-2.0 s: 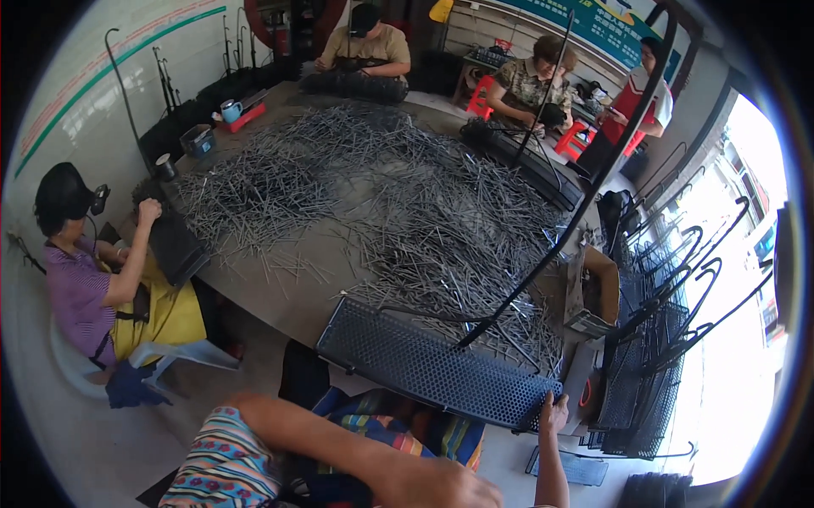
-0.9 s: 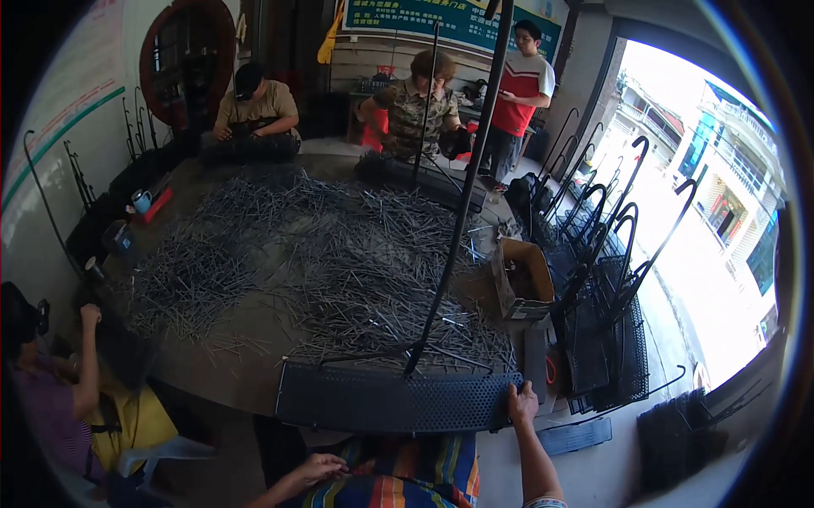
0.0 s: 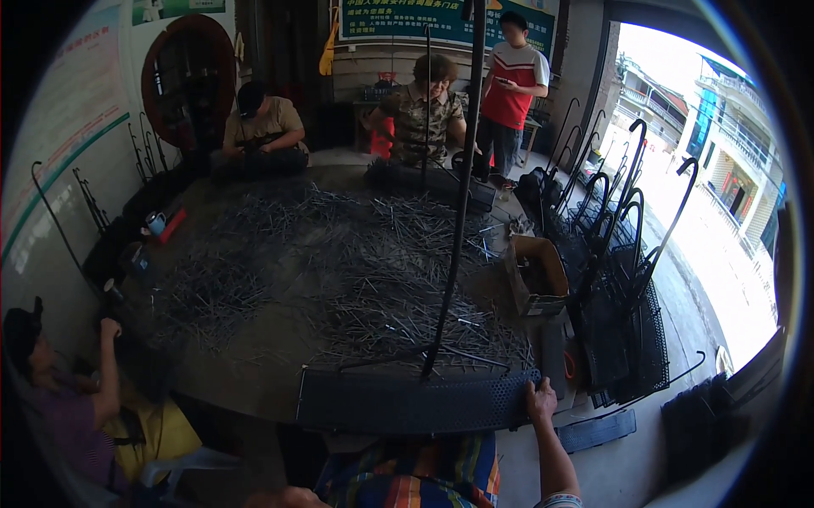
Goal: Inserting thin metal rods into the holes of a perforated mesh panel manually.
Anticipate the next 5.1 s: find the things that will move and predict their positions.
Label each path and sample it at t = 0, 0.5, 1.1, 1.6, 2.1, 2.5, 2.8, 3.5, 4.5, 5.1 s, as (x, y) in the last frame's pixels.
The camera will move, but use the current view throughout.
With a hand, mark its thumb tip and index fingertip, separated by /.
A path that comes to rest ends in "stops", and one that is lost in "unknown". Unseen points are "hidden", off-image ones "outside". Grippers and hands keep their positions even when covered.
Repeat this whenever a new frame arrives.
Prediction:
black perforated mesh panel with hooked handle: (420, 404) (419, 404) (422, 404) (425, 413) (439, 440) (450, 458) (445, 446) (447, 435) (441, 431) (429, 429)
left hand: outside outside (303, 382)/(288, 372) (308, 367)/(294, 359) (377, 275)/(365, 252) (388, 288)/(381, 276) (380, 305)/(371, 298) (398, 318)/(401, 296) (408, 312)/(414, 299) (404, 316)/(406, 299)
right hand: (530, 383)/(541, 385) (532, 382)/(543, 384) (532, 382)/(544, 383) (536, 383)/(548, 386) (543, 392)/(551, 393) (545, 397)/(553, 402) (546, 389)/(554, 391) (542, 390)/(551, 391) (534, 391)/(546, 394) (533, 391)/(545, 391)

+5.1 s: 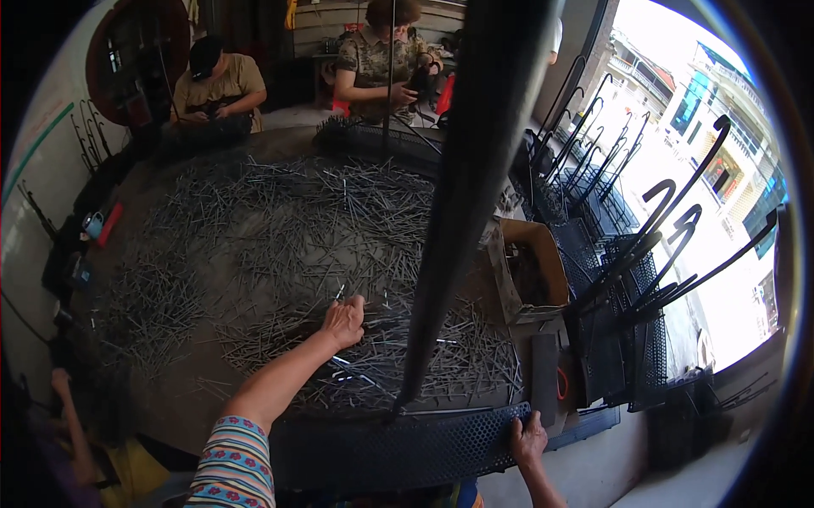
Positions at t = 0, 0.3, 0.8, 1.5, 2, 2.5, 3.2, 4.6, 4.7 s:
bundle of thin metal rods: (346, 310) (344, 313) (327, 275) (317, 328) (335, 321) (346, 312) (348, 342) (232, 361) (227, 363)
left hand: (359, 328)/(359, 307) (357, 329)/(352, 312) (338, 285)/(338, 282) (336, 322)/(333, 309) (350, 313)/(341, 298) (363, 307)/(363, 303) (347, 317)/(354, 318) (240, 340)/(241, 340) (233, 345)/(232, 345)
right hand: (516, 421)/(530, 419) (513, 420)/(526, 421) (514, 412)/(531, 397) (354, 360)/(348, 338) (391, 308)/(359, 319) (375, 306)/(363, 320) (380, 316)/(361, 328) (460, 363)/(462, 352) (468, 371)/(470, 360)

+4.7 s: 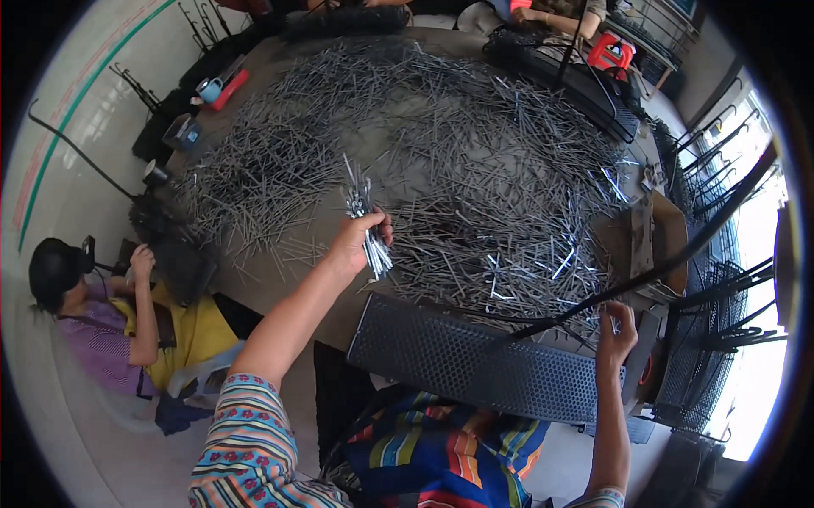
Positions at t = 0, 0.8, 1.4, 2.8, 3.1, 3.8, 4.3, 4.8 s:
black perforated mesh panel with hooked handle: (480, 364) (482, 367) (492, 360) (492, 360) (486, 351) (481, 348) (502, 346) (510, 351)
bundle of thin metal rods: (370, 232) (343, 292) (357, 339) (447, 439) (324, 359) (324, 322) (350, 328) (348, 359)
left hand: (384, 215)/(383, 215) (353, 282)/(346, 270) (364, 323)/(363, 317) (452, 451)/(459, 447) (345, 354)/(343, 351) (336, 327)/(340, 327) (365, 335)/(364, 332) (368, 368)/(372, 359)
right hand: (602, 315)/(607, 304) (546, 382)/(552, 374) (461, 404)/(472, 383) (478, 414)/(466, 389) (589, 394)/(610, 389) (600, 384)/(605, 392) (624, 373)/(627, 381) (597, 379)/(608, 368)

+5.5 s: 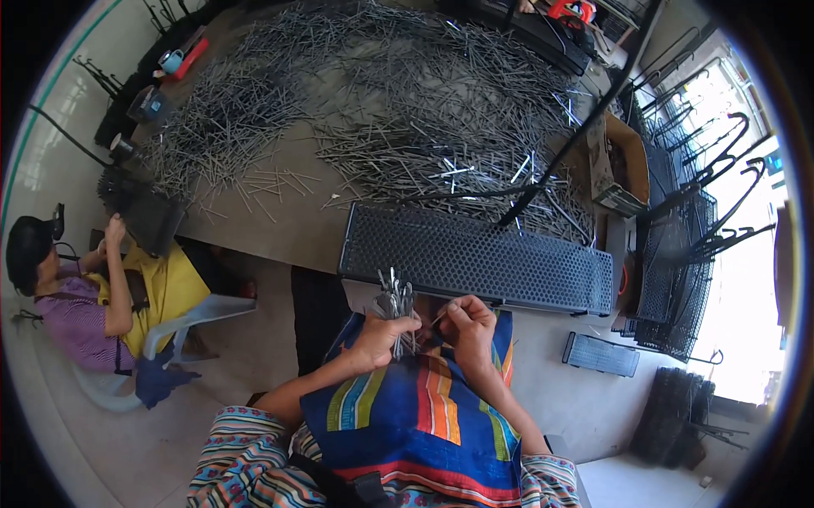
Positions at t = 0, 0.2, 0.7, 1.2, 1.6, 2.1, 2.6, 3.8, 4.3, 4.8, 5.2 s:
bundle of thin metal rods: (398, 315) (386, 318) (379, 316) (332, 278) (333, 276) (335, 274) (340, 266) stops
thin metal rod: (435, 321) (448, 298) (397, 206) (364, 202) (354, 200) hidden hidden hidden hidden hidden hidden
thin metal rod: hidden hidden hidden hidden hidden hidden hidden (363, 251) (389, 207) (381, 207) (372, 209)
left hand: (416, 325)/(417, 316) (401, 331)/(404, 324) (396, 335)/(400, 326) (354, 280)/(351, 270) (352, 278)/(350, 269) (353, 276)/(351, 268) (359, 266)/(355, 256) stops
right hand: (454, 303)/(453, 306) (474, 277)/(474, 279) (410, 206)/(413, 196) (377, 194)/(376, 189) (368, 199)/(364, 196) (369, 210)/(373, 194) (384, 205)/(385, 204) (369, 248)/(372, 245) (415, 201)/(417, 200) (403, 203)/(403, 203) (383, 211)/(386, 200)

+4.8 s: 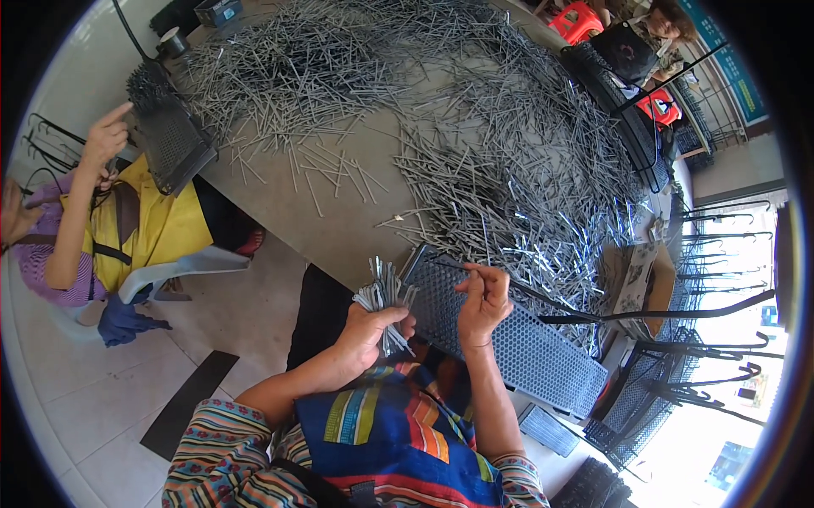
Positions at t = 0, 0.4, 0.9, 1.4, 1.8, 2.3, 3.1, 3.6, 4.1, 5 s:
bundle of thin metal rods: (387, 304) (384, 304) (386, 304) (399, 308) (395, 301) (398, 299) (400, 300) (404, 303) (402, 302) (411, 313)
thin metal rod: (453, 265) (441, 261) (433, 246) hidden hidden hidden hidden hidden hidden hidden
thin metal rod: hidden hidden hidden (424, 306) (464, 275) (449, 256) hidden hidden hidden hidden
thin metal rod: hidden hidden hidden hidden hidden hidden (469, 272) (453, 268) (450, 259) hidden
left hand: (405, 312)/(402, 306) (404, 310)/(402, 306) (405, 310)/(402, 305) (417, 314)/(418, 310) (415, 306)/(415, 302) (416, 304)/(416, 302) (417, 305)/(418, 303) (421, 308)/(420, 306) (419, 305)/(419, 305) (428, 317)/(436, 319)
right hand: (477, 272)/(477, 273) (451, 268)/(459, 259) (441, 251)/(443, 251) (429, 303)/(429, 295) (485, 272)/(488, 273) (456, 270)/(459, 265) (492, 276)/(493, 277) (471, 270)/(471, 266) (465, 264)/(465, 259) (449, 314)/(451, 308)

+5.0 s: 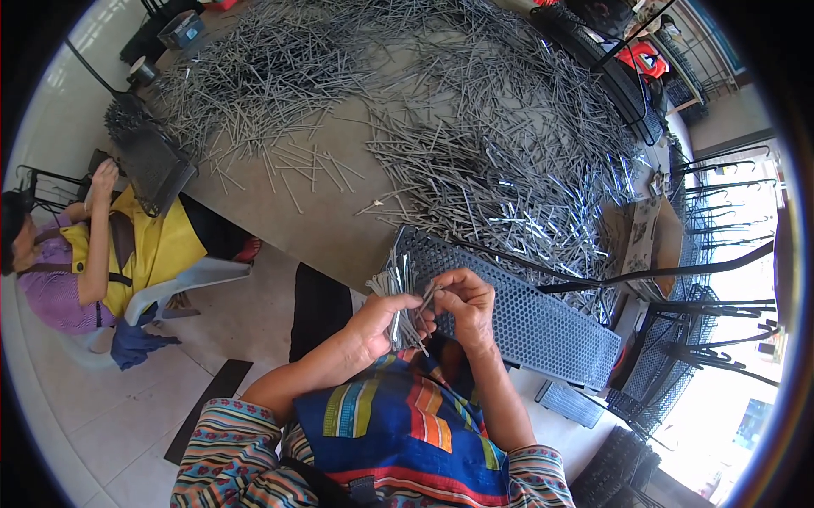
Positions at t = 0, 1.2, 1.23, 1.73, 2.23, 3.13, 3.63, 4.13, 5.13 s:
thin metal rod: (426, 300) (439, 242) (440, 239) hidden hidden hidden hidden hidden hidden
thin metal rod: hidden hidden hidden (427, 281) (463, 252) (443, 243) (443, 244) hidden hidden
thin metal rod: hidden hidden hidden hidden hidden hidden hidden (440, 290) (461, 248)
left hand: (417, 300)/(426, 301) (412, 288)/(412, 287) (412, 288)/(413, 287) (418, 293)/(420, 291) (416, 296)/(415, 292) (419, 294)/(418, 292) (419, 290)/(419, 288) (430, 299)/(436, 306) (421, 290)/(419, 288)
right hand: (437, 295)/(439, 288) (452, 249)/(453, 243) (453, 250)/(455, 244) (441, 272)/(442, 263) (490, 251)/(491, 251) (457, 255)/(459, 242) (458, 251)/(460, 242) (449, 288)/(449, 277) (479, 256)/(482, 256)

